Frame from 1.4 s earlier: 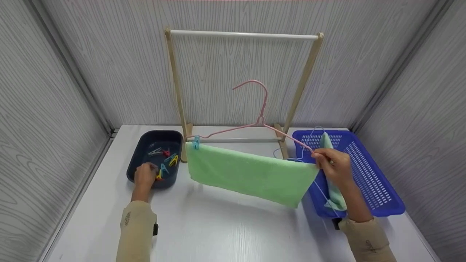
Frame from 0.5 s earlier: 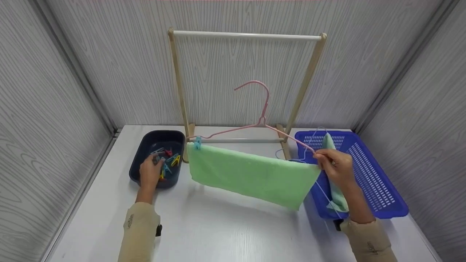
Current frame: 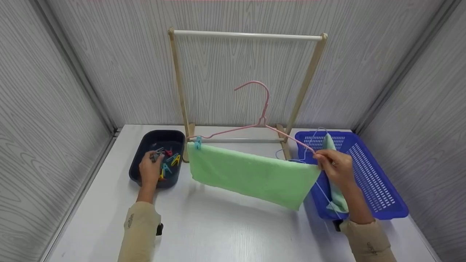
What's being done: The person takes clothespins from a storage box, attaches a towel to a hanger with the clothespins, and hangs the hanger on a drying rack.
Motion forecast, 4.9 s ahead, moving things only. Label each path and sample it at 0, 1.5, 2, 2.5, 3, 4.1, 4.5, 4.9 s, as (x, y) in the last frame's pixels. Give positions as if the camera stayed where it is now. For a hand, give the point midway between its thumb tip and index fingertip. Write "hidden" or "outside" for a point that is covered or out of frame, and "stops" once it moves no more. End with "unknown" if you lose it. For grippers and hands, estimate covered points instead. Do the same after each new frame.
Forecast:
light blue clothespin: (154, 156) (166, 147) (176, 143) (183, 141) (194, 140) (211, 143) (217, 144) (220, 144)
left hand: (156, 150) (166, 138) (175, 135) (181, 133) (192, 135) (211, 138) (216, 139) (220, 138)

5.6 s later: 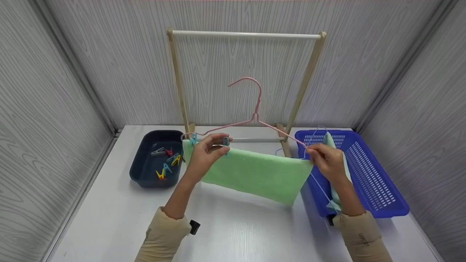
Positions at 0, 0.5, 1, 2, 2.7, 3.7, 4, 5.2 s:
light blue clothespin: (226, 143) (231, 145) (236, 145) (238, 145) (242, 148) (247, 148) stops
left hand: (225, 138) (230, 140) (234, 141) (236, 141) (241, 143) (245, 144) stops

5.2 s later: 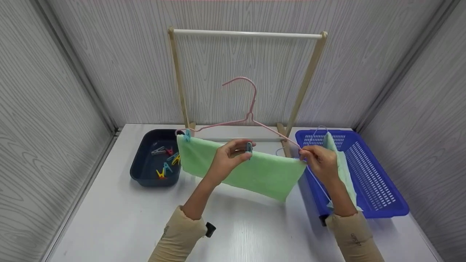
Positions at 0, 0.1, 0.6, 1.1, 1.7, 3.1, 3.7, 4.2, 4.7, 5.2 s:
pink wire hanger: (250, 119) (249, 119) (248, 120) (247, 121) (246, 122) (243, 122) (241, 123) stops
light green towel: (242, 169) (242, 169) (240, 170) (240, 172) (241, 173) (230, 168) stops
light blue clothespin: (187, 135) (186, 137) (186, 137) (185, 138) (185, 139) (181, 140) stops
light blue clothespin: (249, 148) (249, 148) (253, 148) (257, 149) (261, 151) (270, 152) (272, 153) (275, 154) (277, 155) (279, 155)
left hand: (247, 144) (247, 144) (250, 144) (256, 144) (260, 147) (268, 149) (271, 149) (273, 150) (275, 151) (277, 152)

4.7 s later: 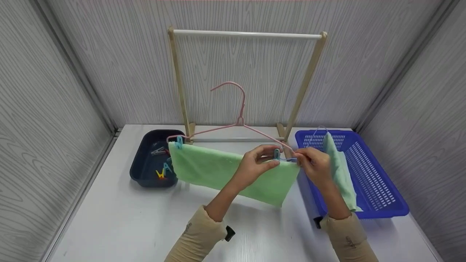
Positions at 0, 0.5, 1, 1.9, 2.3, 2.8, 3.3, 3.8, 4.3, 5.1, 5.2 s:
light blue clothespin: (277, 155) (279, 155) (279, 156) (282, 157) (282, 156) (282, 155) (283, 154) (285, 156) (286, 159) stops
left hand: (275, 151) (277, 152) (277, 152) (281, 153) (282, 152) (282, 152) (283, 149) (284, 150) stops

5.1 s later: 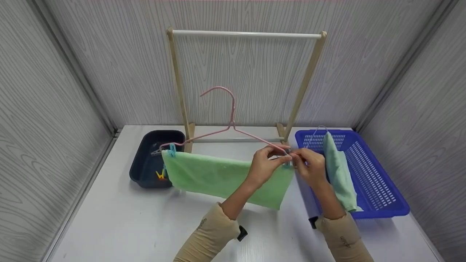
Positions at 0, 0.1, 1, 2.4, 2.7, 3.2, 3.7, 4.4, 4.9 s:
pink wire hanger: (232, 127) (232, 127) (230, 127) (238, 125) (243, 124) (248, 123) stops
light green towel: (227, 178) (228, 179) (225, 179) (231, 176) (234, 174) (240, 175) stops
light blue clothespin: (173, 150) (172, 150) (169, 151) (179, 147) (183, 144) (186, 141) stops
light blue clothespin: (287, 160) (287, 161) (286, 166) (293, 165) (297, 164) (301, 164) stops
left hand: (286, 149) (287, 149) (286, 154) (281, 152) (270, 150) (239, 140) (214, 131) (187, 126) (171, 127)
right hand: (289, 152) (289, 152) (288, 152) (295, 152) (300, 152) (304, 153) stops

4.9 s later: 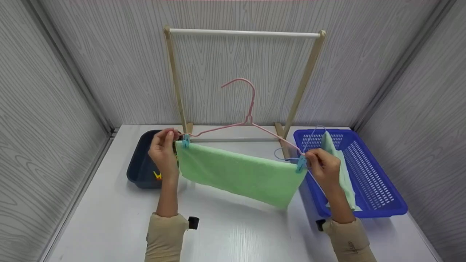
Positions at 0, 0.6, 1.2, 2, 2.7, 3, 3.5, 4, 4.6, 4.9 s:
pink wire hanger: (249, 122) (249, 122) (250, 119) (248, 118) (247, 119) (249, 118) (251, 117) (253, 117) stops
light blue clothespin: (186, 141) (186, 140) (188, 141) (189, 143) (191, 146) (194, 145) (196, 143) stops
left hand: (169, 127) (173, 132) (177, 133) (178, 134) (179, 139) (180, 139) (182, 138) stops
right hand: (305, 152) (304, 152) (305, 148) (309, 148) (310, 148) (315, 147) (317, 147) stops

